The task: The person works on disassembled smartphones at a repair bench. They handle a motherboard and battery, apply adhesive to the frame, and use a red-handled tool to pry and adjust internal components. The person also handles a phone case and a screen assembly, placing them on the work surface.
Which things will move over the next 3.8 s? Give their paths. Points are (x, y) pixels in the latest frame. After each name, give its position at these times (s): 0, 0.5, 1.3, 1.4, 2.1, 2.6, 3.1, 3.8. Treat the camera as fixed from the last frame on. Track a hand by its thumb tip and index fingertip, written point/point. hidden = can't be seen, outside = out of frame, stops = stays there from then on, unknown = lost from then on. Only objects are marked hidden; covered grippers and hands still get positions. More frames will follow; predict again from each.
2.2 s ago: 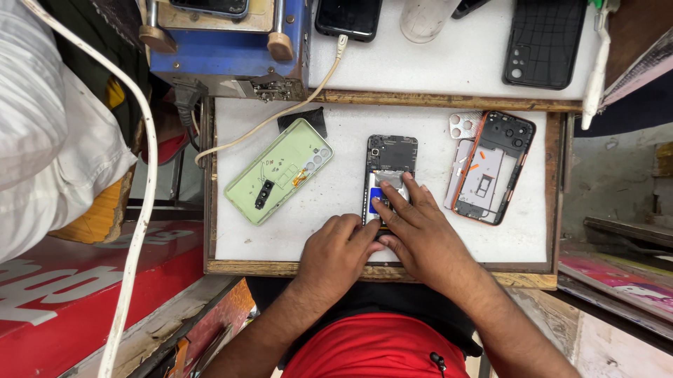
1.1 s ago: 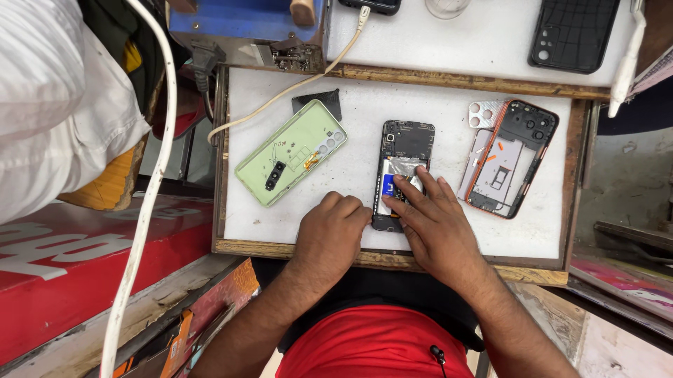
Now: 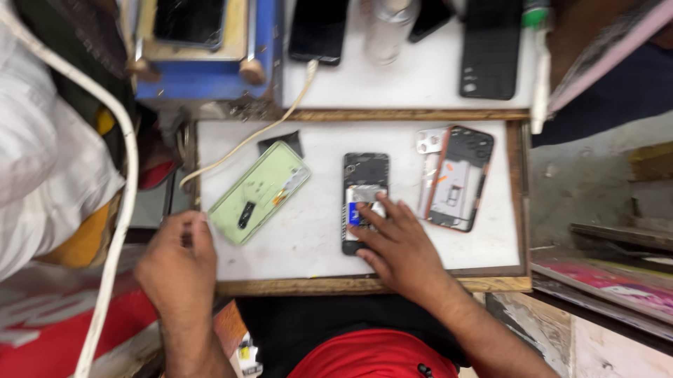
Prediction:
red-handled screwdriver: hidden outside outside outside (258, 204) (185, 224) (203, 212) (314, 173)
left hand: (202, 218)/(194, 216) (404, 63)/outside outside outside (261, 198)/(248, 184) (218, 206)/(185, 191) (226, 199)/(198, 185) (329, 166)/(301, 143)
right hand: (361, 256)/(352, 227) (367, 252)/(352, 229) (367, 247)/(354, 225) (369, 246)/(355, 224) (364, 246)/(353, 208) (352, 238)/(350, 201) (352, 240)/(351, 203) (355, 246)/(356, 207)

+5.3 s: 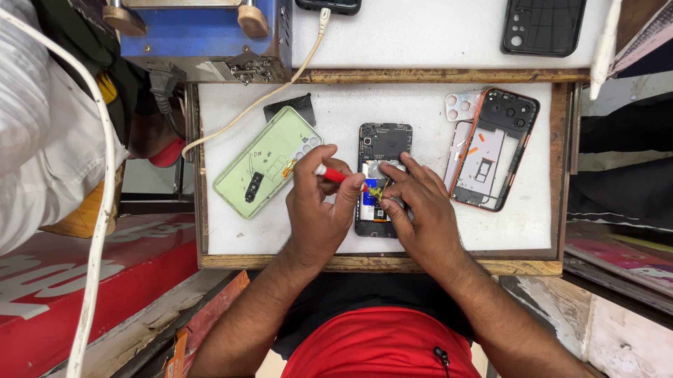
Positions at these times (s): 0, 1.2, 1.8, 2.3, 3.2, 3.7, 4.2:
red-handled screwdriver: (345, 181) (345, 158) (351, 158) (370, 156) (368, 148) (369, 142) hidden
left hand: (361, 176)/(333, 149) (366, 158)/(340, 131) (370, 159)/(350, 131) (373, 159)/(397, 129) (374, 148)/(384, 112) (375, 151)/(380, 130) (376, 154)/(390, 127)
right hand: (383, 201)/(386, 195) (375, 207)/(380, 182) (375, 207)/(380, 184) (376, 206)/(379, 184) (377, 207)/(379, 187) (375, 211)/(377, 187) (373, 211)/(376, 185)

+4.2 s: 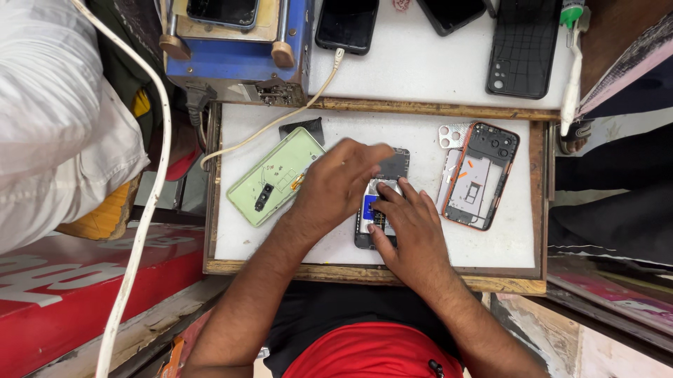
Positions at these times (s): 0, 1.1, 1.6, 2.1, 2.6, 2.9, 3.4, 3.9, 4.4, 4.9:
red-handled screwdriver: hidden (241, 169) (364, 157) (380, 150) (378, 151) (396, 163) (400, 166) (404, 168) (409, 171) (400, 159)
left hand: (378, 174)/(392, 150) (255, 169)/(214, 144) (382, 159)/(350, 116) (396, 154)/(367, 113) (395, 154)/(368, 115) (410, 170)/(404, 133) (414, 193)/(446, 173) (411, 174)/(427, 143) (409, 174)/(422, 146) (404, 168)/(408, 134)
right hand: (372, 228)/(376, 204) (376, 229)/(377, 205) (381, 224)/(385, 201) (382, 225)/(388, 200) (380, 224)/(387, 200) (383, 226)/(391, 201) (384, 226)/(393, 194) (379, 214)/(386, 186) (384, 219)/(389, 197) (390, 217)/(393, 196)

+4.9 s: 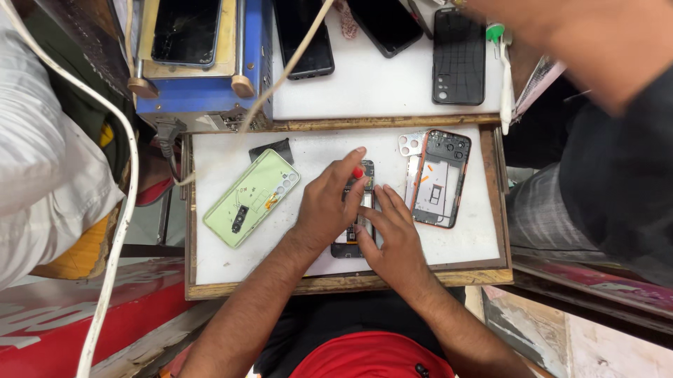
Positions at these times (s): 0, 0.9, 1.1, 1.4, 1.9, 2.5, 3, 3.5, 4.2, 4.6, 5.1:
left hand: (364, 181)/(360, 149) (377, 196)/(394, 176) (374, 198)/(395, 177) (378, 194)/(389, 167) (378, 189)/(389, 165) (373, 193)/(398, 171) (366, 196)/(395, 163) (371, 197)/(399, 172) (371, 198)/(396, 167) (371, 198)/(395, 162) (371, 193)/(393, 169)
right hand: (360, 229)/(361, 208) (362, 230)/(364, 213) (362, 231)/(364, 209) (362, 231)/(365, 211) (360, 234)/(363, 213) (370, 223)/(372, 205) (378, 185)/(393, 148) (385, 185)/(390, 143) (385, 183)/(403, 141) (386, 181)/(395, 152) (387, 184)/(405, 153)

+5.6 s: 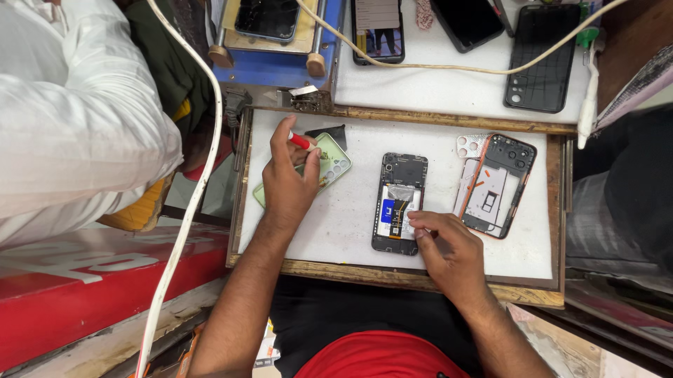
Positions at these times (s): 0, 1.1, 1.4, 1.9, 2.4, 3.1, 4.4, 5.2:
red-handled screwdriver: (305, 144) (377, 160) (376, 160) (378, 164) (418, 173) (413, 173) hidden hidden
left hand: (314, 151)/(291, 118) (388, 168)/(365, 130) (387, 168)/(364, 131) (388, 173)/(369, 135) (412, 187)/(439, 164) (420, 179)/(424, 150) (420, 180)/(446, 158) (418, 181)/(439, 157)
right hand: (418, 231)/(413, 221) (421, 211)/(422, 188) (418, 213)/(422, 189) (415, 214)/(419, 190) (414, 219)/(417, 193) (414, 219)/(416, 194) outside (408, 249)/(403, 237)

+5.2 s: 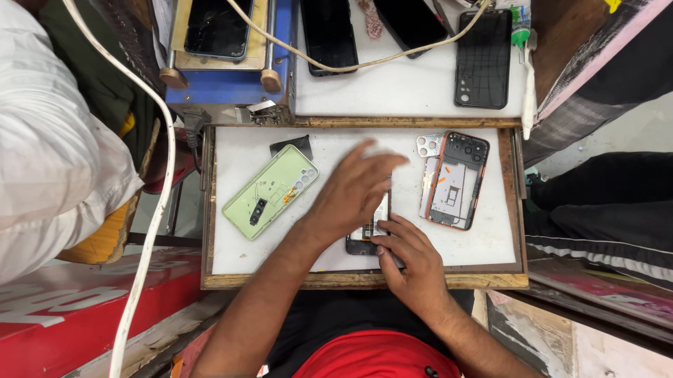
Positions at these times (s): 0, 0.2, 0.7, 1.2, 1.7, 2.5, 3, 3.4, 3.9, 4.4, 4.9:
red-handled screwdriver: hidden hidden hidden (223, 190) (219, 190) (209, 200) (329, 212) (355, 216) (370, 234) (335, 173) (345, 155)
left hand: (383, 183)/(399, 158) (388, 183)/(402, 160) (380, 179)/(392, 153) (239, 191)/(196, 162) (229, 190)/(194, 165) (219, 199)/(185, 175) (341, 219)/(313, 182) (368, 225)/(343, 186) (387, 239)/(367, 218) (357, 180)/(334, 154) (358, 158)/(344, 133)
right hand: (382, 250)/(376, 239) (382, 249)/(376, 239) (385, 250)/(378, 242) (384, 251)/(378, 242) (386, 243)/(381, 233) (387, 242)/(382, 233) (381, 248)/(384, 231) (381, 248)/(386, 237) (382, 248)/(388, 240) (371, 256)/(377, 221) (371, 255)/(375, 225)

